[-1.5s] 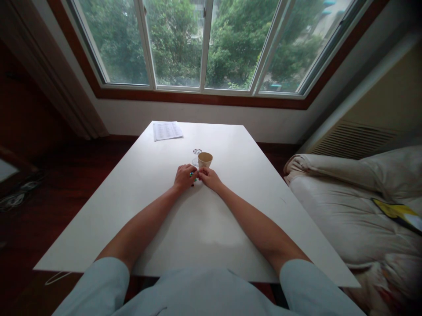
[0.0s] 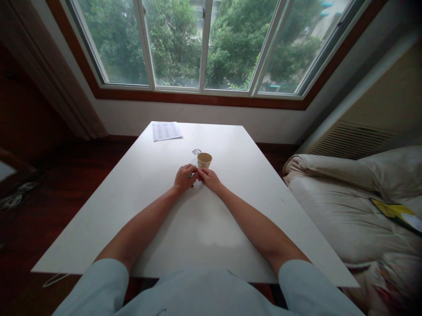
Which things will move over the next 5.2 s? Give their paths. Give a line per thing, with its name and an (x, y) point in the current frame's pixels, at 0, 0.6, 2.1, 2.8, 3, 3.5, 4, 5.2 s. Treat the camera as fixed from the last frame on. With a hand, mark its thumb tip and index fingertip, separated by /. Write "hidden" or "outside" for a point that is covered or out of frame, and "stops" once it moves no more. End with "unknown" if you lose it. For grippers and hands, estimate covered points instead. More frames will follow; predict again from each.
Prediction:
green and black bead bracelet: (193, 176) (192, 176) (180, 177) (180, 177) (180, 177) hidden hidden (195, 176)
left hand: (197, 173)/(197, 174) (196, 173)/(197, 174) (203, 183)/(206, 179) (199, 181)/(203, 180) (199, 180)/(202, 179) (198, 179)/(199, 180) (198, 176)/(199, 177) (198, 174)/(199, 173)
right hand: (197, 171)/(199, 177) (202, 169)/(203, 171) (213, 163)/(212, 157) (205, 169)/(204, 157) (204, 169)/(204, 158) (208, 169)/(206, 169) (206, 171)/(204, 172) (201, 175)/(200, 176)

